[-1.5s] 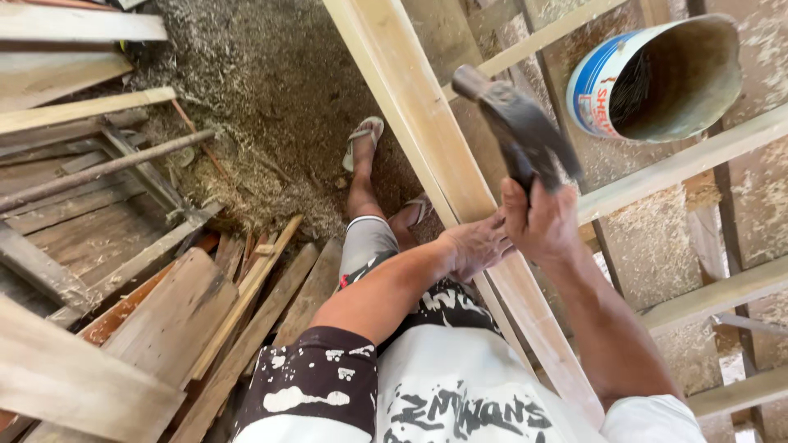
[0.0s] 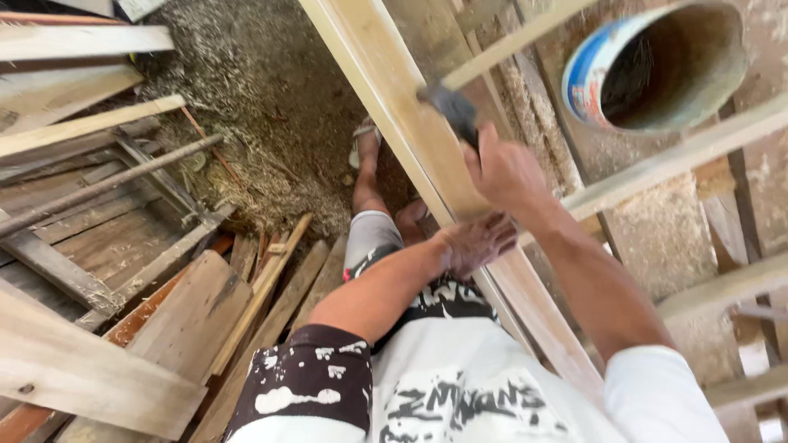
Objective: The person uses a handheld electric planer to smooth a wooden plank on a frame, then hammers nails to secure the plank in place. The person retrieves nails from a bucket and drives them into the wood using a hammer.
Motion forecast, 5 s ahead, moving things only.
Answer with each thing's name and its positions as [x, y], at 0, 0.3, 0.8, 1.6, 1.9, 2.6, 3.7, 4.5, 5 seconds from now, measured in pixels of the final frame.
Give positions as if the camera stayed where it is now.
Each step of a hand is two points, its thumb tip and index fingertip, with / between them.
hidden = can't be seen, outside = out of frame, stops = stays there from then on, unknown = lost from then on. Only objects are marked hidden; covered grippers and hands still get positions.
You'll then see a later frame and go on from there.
claw hammer with black handle: [458, 116] [453, 123] [493, 158] [523, 315] [518, 314] [538, 326] [481, 259] [458, 246] [447, 227]
small metal nail: hidden hidden hidden hidden hidden hidden [389, 127] [388, 109] [396, 116]
left hand: [471, 265]/[512, 238] [471, 262]/[514, 238] [470, 282]/[502, 243] [560, 213]/[564, 204] [604, 82]/[607, 82] [646, 80]/[653, 74] [383, 121]/[389, 119] [388, 112]/[391, 102] [393, 120]/[397, 111]
right hand: [468, 154]/[488, 141] [467, 161]/[489, 149] [486, 191]/[504, 188] [503, 310]/[507, 313] [505, 303]/[518, 305] [520, 307]/[551, 323] [452, 272]/[457, 275] [433, 257]/[446, 245] [426, 241]/[443, 223]

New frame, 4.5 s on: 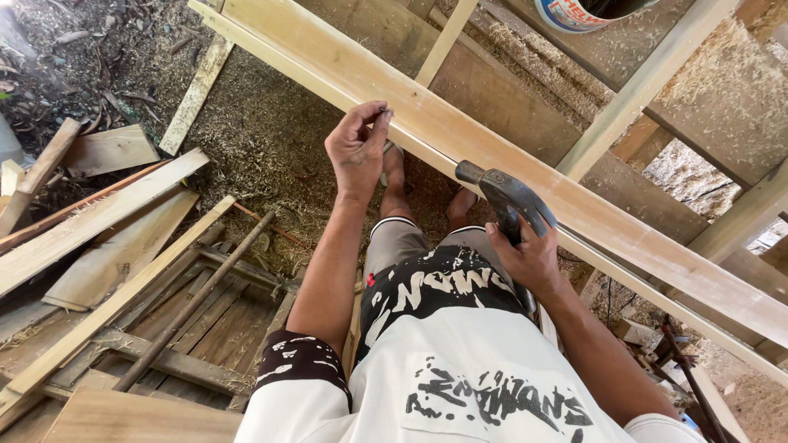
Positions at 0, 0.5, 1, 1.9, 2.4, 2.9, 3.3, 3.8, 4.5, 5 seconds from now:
claw hammer with black handle: [508, 203] [488, 190] [443, 137] [464, 126] [442, 129] [447, 140] [434, 139] [440, 139] [425, 146] [430, 161]
small metal nail: [387, 113] [397, 116] [404, 117] hidden hidden [411, 102] stops
left hand: [388, 115]/[386, 105] [397, 121]/[397, 112] [405, 121]/[403, 109] [378, 110]/[386, 96] [360, 112]/[360, 76] [367, 108]/[362, 83] [366, 110]/[362, 81] [365, 118]/[361, 83] [367, 122]/[363, 85] [374, 123]/[366, 95]
right hand: [489, 225]/[496, 208] [474, 212]/[482, 187] [446, 183]/[460, 174] [461, 168]/[478, 153] [444, 175]/[452, 155] [438, 178]/[449, 167] [425, 174]/[434, 168] [424, 179]/[437, 164] [421, 182]/[430, 171] [417, 188]/[436, 180]

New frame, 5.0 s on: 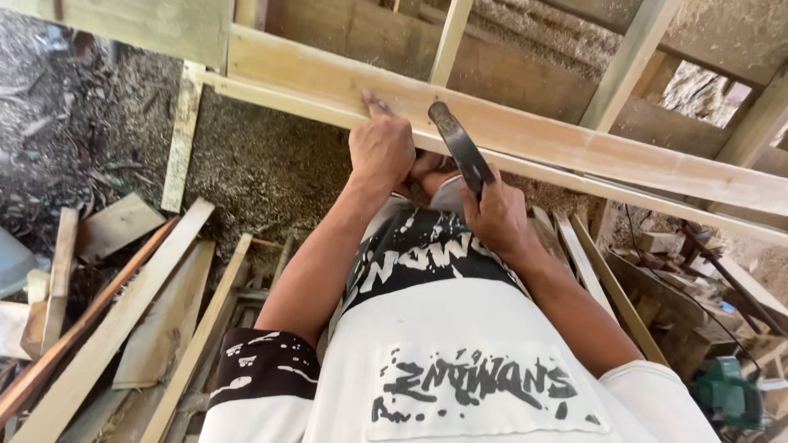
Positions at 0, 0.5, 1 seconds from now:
claw hammer with black handle: [464, 151] [467, 164] [490, 216]
left hand: [395, 129]/[379, 104] [385, 127]/[372, 95] [399, 81]/[386, 87]
right hand: [459, 181]/[474, 167] [474, 187]/[485, 179] [486, 239]/[497, 232]

